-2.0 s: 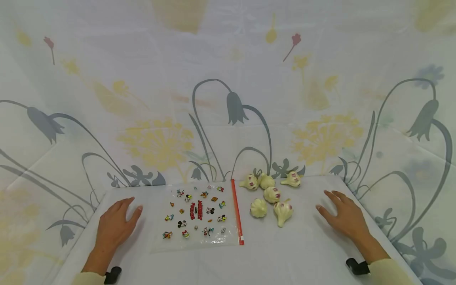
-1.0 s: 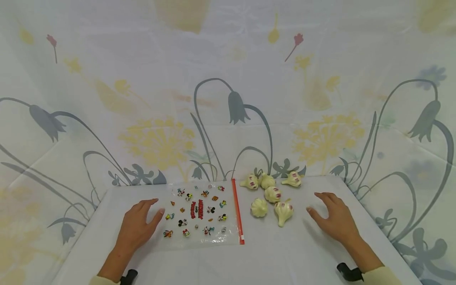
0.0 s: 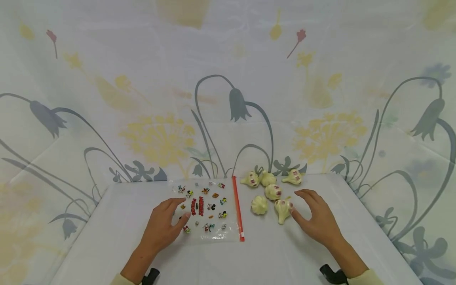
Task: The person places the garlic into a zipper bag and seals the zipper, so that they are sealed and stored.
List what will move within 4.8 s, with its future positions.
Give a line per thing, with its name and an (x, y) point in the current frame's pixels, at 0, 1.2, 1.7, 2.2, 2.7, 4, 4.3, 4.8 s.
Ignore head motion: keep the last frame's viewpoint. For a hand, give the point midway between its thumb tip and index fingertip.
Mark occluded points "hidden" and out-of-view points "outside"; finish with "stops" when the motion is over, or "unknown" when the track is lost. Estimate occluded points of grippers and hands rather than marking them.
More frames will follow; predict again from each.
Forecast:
left hand: (190, 206) (221, 217) (225, 221) (223, 224) (222, 224) (223, 225) (233, 227) (241, 228)
right hand: (294, 201) (264, 209) (254, 213) (246, 219) (243, 219) (241, 215) stops

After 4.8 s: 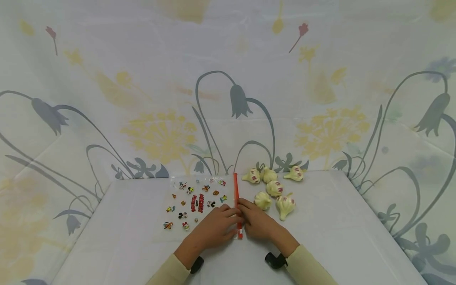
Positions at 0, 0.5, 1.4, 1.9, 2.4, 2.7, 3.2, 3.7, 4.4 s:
right hand: (242, 212) (241, 210) (243, 211) (243, 213) (248, 201) (255, 196) (257, 199) stops

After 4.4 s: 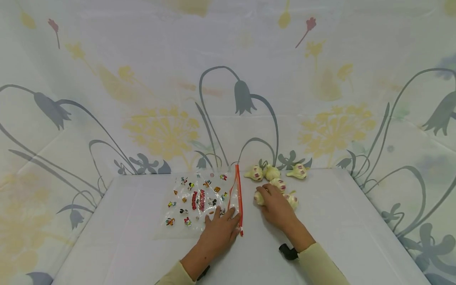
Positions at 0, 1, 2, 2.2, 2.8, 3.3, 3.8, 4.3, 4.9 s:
garlic bulb: (260, 198) (250, 194) (237, 192) (236, 191) (231, 190) (227, 189) (222, 184) (219, 184) (218, 184)
right hand: (261, 196) (249, 194) (240, 188) (239, 187) (236, 187) (231, 184) stops

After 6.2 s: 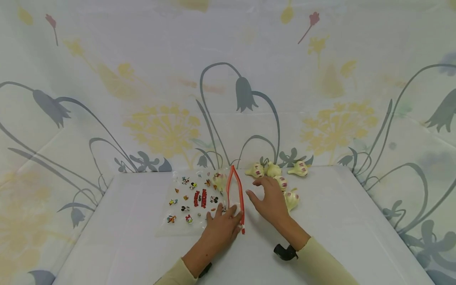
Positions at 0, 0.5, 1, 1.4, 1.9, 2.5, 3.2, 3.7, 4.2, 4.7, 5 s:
garlic bulb: (291, 199) (291, 199) (291, 199) (291, 199) (289, 199) (289, 199) (289, 199) (286, 198) (280, 198) (273, 196) (269, 194)
right hand: (251, 188) (270, 190) (289, 190) (293, 191) (294, 194) (290, 199) (290, 198) (287, 197) (281, 197) (273, 195) (269, 193)

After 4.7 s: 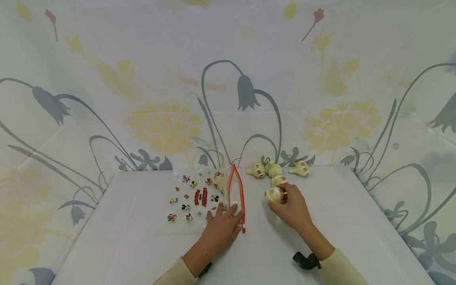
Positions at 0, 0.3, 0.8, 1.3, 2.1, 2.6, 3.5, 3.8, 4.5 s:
garlic bulb: (274, 196) (270, 194) (262, 191) (256, 190) (246, 190) (238, 188) (232, 185) (230, 184) (224, 183)
right hand: (274, 195) (270, 193) (264, 191) (258, 190) (248, 189) (243, 188) (238, 185) (236, 184) (232, 184)

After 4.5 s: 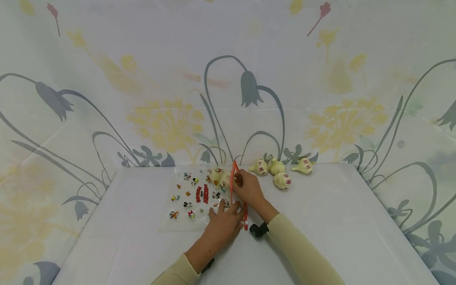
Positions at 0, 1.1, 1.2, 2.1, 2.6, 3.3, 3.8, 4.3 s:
right hand: (235, 181) (231, 176) (230, 175) (234, 181) (243, 181) (263, 182) (276, 178) (282, 178)

